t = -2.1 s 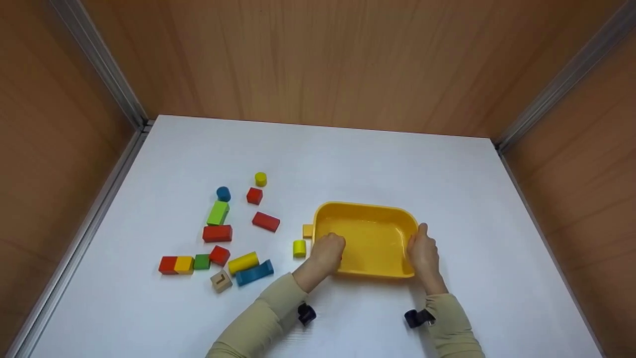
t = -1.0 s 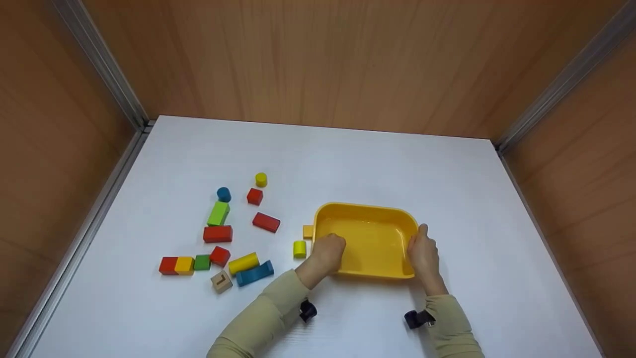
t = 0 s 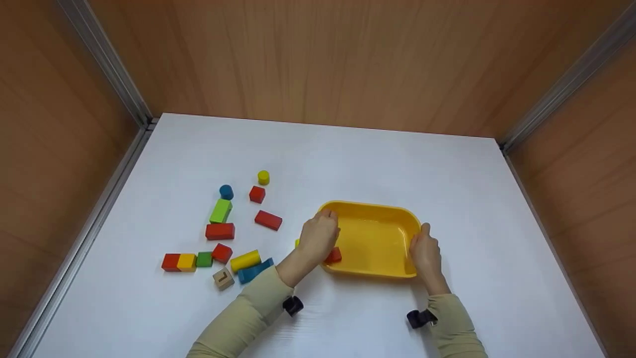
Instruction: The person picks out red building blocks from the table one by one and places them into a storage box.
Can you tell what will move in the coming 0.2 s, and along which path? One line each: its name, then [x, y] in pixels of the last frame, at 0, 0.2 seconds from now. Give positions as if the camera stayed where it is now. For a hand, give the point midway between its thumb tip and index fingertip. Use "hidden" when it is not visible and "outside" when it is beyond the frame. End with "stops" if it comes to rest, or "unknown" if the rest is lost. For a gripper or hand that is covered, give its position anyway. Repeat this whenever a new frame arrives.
left hand: [332, 226] [323, 216]

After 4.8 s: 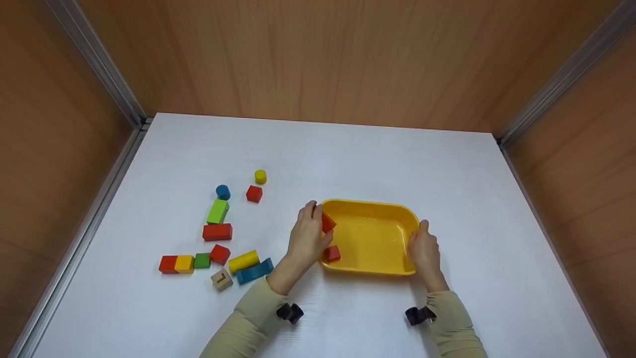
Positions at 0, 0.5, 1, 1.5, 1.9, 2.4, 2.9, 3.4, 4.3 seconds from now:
long red rectangular block: [326, 222] [340, 227] [342, 234] [343, 237] [344, 238] [345, 237] [345, 236] [341, 233] [341, 233]
left hand: [323, 220] [337, 224] [339, 230] [339, 235] [339, 235] [339, 236] [339, 233] [338, 228] [315, 209]

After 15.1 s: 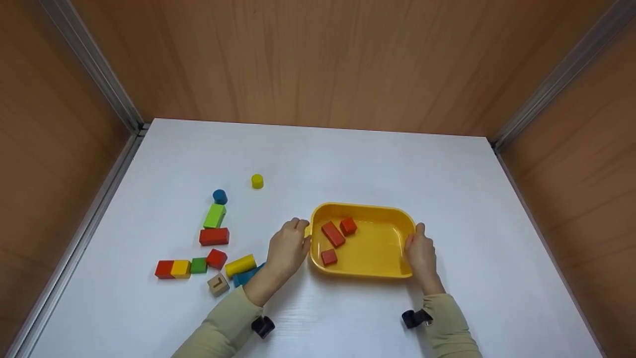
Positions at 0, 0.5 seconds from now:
left hand: [304, 232] [275, 239]

